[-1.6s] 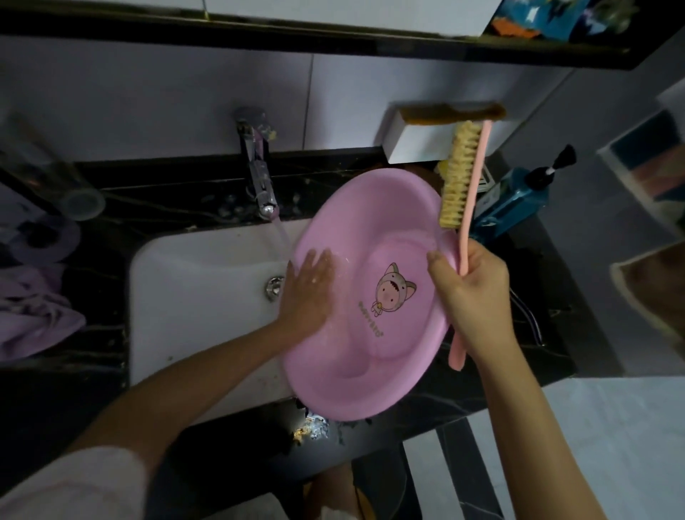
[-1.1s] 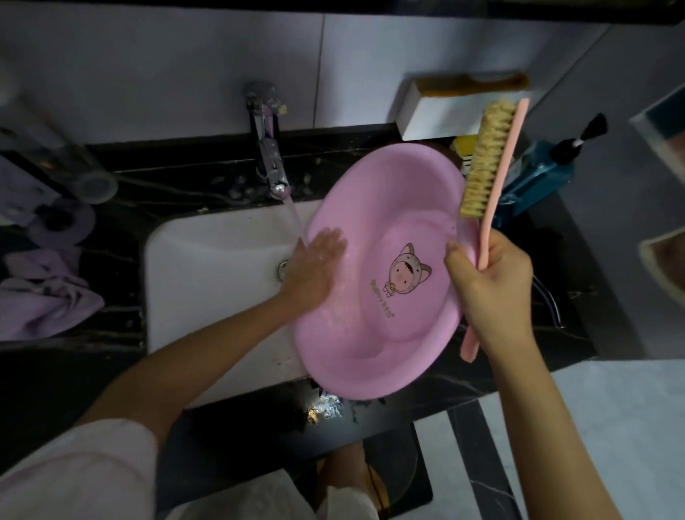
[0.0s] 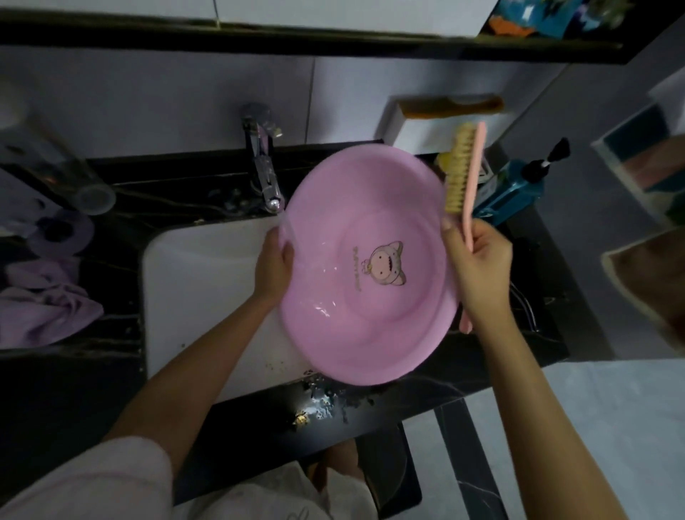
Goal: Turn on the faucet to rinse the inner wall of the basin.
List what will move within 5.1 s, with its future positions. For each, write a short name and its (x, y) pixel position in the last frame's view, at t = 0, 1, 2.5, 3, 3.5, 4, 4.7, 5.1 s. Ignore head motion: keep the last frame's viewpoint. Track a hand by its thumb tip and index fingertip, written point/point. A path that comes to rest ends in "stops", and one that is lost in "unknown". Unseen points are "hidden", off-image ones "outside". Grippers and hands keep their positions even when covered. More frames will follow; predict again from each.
pink plastic basin: (370, 264) (349, 246) (356, 283) (353, 282) (347, 275) (344, 272) (335, 261) (336, 260)
pink-handled scrub brush: (467, 211) (440, 237) (453, 220) (461, 264) (455, 289) (448, 296) (436, 293) (442, 291)
left hand: (289, 243)/(278, 231) (361, 309)/(357, 280) (331, 307)/(328, 271) (323, 322)/(320, 287) (322, 310)/(308, 279) (294, 287)/(296, 259) (254, 310)/(254, 267) (249, 281)/(248, 269)
right hand: (444, 216)/(444, 240) (413, 259)/(428, 286) (424, 237)/(424, 256) (428, 274)/(431, 293) (420, 295)/(425, 320) (416, 300)/(419, 326) (402, 299)/(406, 322) (421, 283)/(415, 299)

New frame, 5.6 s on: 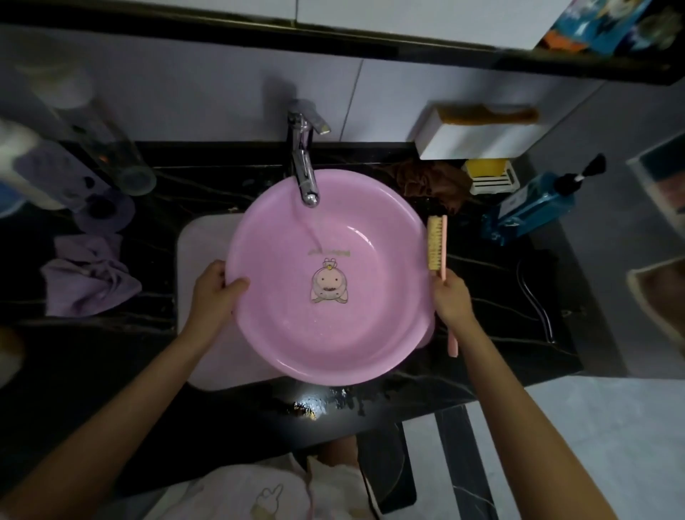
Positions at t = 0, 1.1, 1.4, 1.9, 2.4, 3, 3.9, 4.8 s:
pink plastic basin: (331, 277) (251, 274) (251, 277) (255, 293) (266, 298) (337, 294) (393, 259) (390, 253)
pink-handled scrub brush: (442, 273) (324, 267) (329, 270) (330, 276) (361, 273) (441, 232) (503, 277) (488, 289)
left hand: (253, 278)/(242, 270) (216, 282)/(197, 284) (212, 286)/(204, 282) (199, 290)/(192, 282) (176, 294)/(166, 282) (229, 306)/(226, 306) (310, 246)/(287, 217) (317, 279)/(325, 250)
right hand: (431, 270)/(423, 275) (308, 250)/(296, 260) (310, 268)/(309, 273) (321, 263)/(313, 278) (353, 244)/(336, 261) (421, 247)/(427, 218) (463, 273)/(470, 285) (453, 288)/(454, 300)

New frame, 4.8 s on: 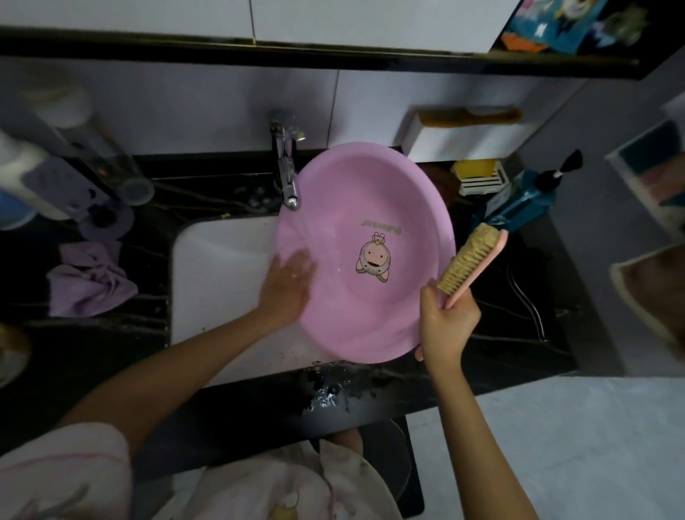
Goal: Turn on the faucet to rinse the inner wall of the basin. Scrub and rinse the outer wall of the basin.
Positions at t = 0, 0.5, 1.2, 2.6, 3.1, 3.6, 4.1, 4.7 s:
pink plastic basin: (366, 252) (378, 287) (303, 230) (228, 377) (304, 337) (310, 316) (301, 309) (304, 308)
pink-handled scrub brush: (461, 284) (462, 208) (443, 242) (375, 304) (391, 298) (365, 261) (335, 263) (304, 269)
left hand: (306, 280)/(314, 253) (334, 303)/(348, 312) (216, 235)/(236, 249) (115, 482)/(149, 447) (227, 361)/(243, 349) (277, 308)/(239, 276) (282, 299)/(250, 270) (283, 299)/(250, 267)
right hand: (429, 284)/(428, 295) (432, 213)/(431, 238) (431, 229)/(420, 242) (361, 305)/(356, 304) (382, 300)/(379, 294) (371, 262)/(366, 247) (343, 263)/(338, 268) (316, 270)/(306, 272)

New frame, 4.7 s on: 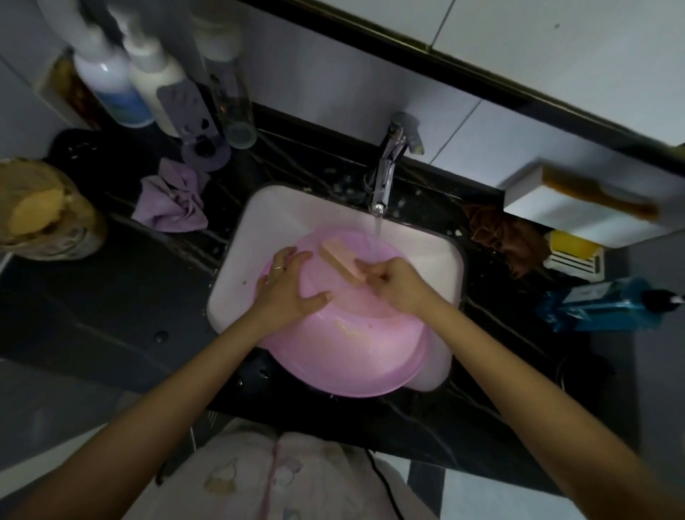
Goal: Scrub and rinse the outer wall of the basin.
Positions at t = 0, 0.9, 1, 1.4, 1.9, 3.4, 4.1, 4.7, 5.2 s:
pink plastic basin: (344, 312) (340, 314) (339, 314) (341, 316) (343, 317) (349, 315) (348, 313) (338, 334) (365, 322)
pink-handled scrub brush: (358, 272) (396, 289) (376, 272) (403, 276) (368, 266) (403, 269) (442, 332) (435, 337) (468, 350)
left hand: (331, 297)/(310, 250) (330, 295)/(304, 251) (330, 295)/(304, 252) (332, 296)/(302, 251) (331, 296)/(301, 249) (331, 292)/(298, 250) (407, 294)/(418, 270) (408, 294)/(403, 263) (434, 257)/(435, 245)
right hand: (369, 279)/(358, 276) (412, 295)/(401, 305) (387, 273)/(382, 285) (406, 273)/(408, 284) (377, 269)/(371, 271) (411, 272)/(397, 252) (434, 329)/(438, 338) (431, 350)/(439, 343) (460, 351)/(464, 342)

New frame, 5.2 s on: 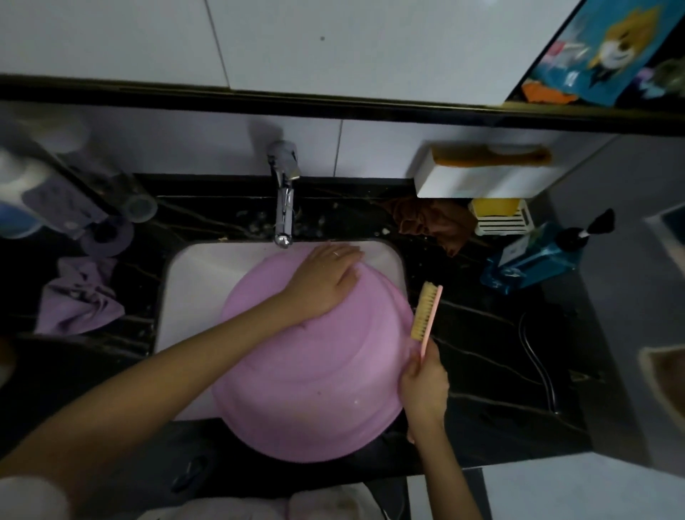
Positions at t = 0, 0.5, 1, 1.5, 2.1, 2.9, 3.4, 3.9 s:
pink plastic basin: (314, 352) (348, 348) (372, 340) (352, 337) (357, 342) (372, 339) (380, 335) (373, 336)
pink-handled scrub brush: (424, 343) (467, 327) (498, 335) (467, 346) (479, 335) (494, 362) (501, 383) (494, 349)
left hand: (355, 267)/(359, 252) (293, 285)/(286, 265) (294, 297)/(299, 307) (280, 308)/(273, 296) (282, 294)/(274, 266) (292, 295)/(303, 300) (289, 317)/(298, 309) (301, 279)/(306, 287)
right hand: (415, 348)/(419, 337) (456, 329)/(455, 327) (486, 346)/(494, 339) (455, 360)/(465, 353) (459, 321)/(465, 333) (477, 358)/(466, 361) (479, 374)/(466, 374) (472, 330)/(477, 341)

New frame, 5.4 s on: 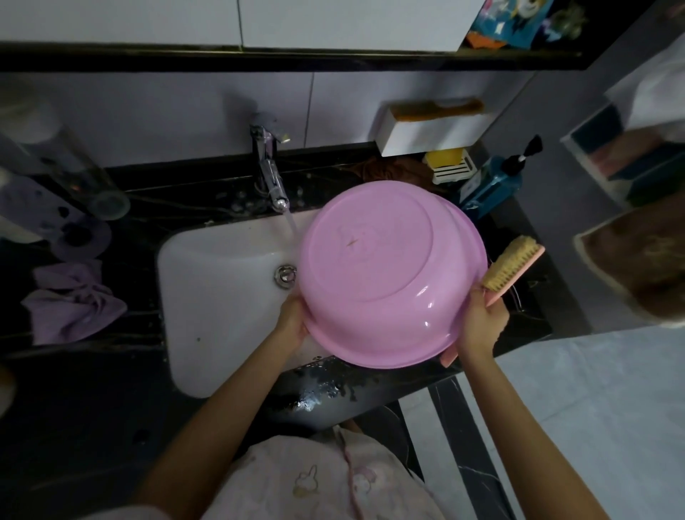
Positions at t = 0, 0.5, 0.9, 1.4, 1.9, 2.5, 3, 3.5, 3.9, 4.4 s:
pink plastic basin: (392, 274) (382, 278) (381, 275) (383, 276) (382, 278) (379, 278) (371, 279) (379, 278) (392, 275) (389, 276)
pink-handled scrub brush: (498, 288) (488, 264) (488, 261) (487, 263) (487, 272) (483, 270) (475, 268) (486, 270) (498, 283) (489, 297)
left hand: (311, 290)/(320, 282) (301, 263)/(312, 263) (304, 237)/(308, 238) (319, 234)/(300, 221) (265, 266)/(273, 267) (297, 134)/(282, 139) (293, 135)/(281, 141) (273, 155)/(268, 131) (305, 226)/(315, 237) (309, 227)/(320, 227)
right hand: (476, 285)/(467, 287) (468, 255)/(470, 263) (470, 252)/(466, 258) (469, 255)/(462, 260) (470, 267)/(465, 270) (471, 268)/(463, 272) (460, 263)/(454, 270) (468, 263)/(465, 265) (478, 271)/(474, 271) (474, 290)/(465, 292)

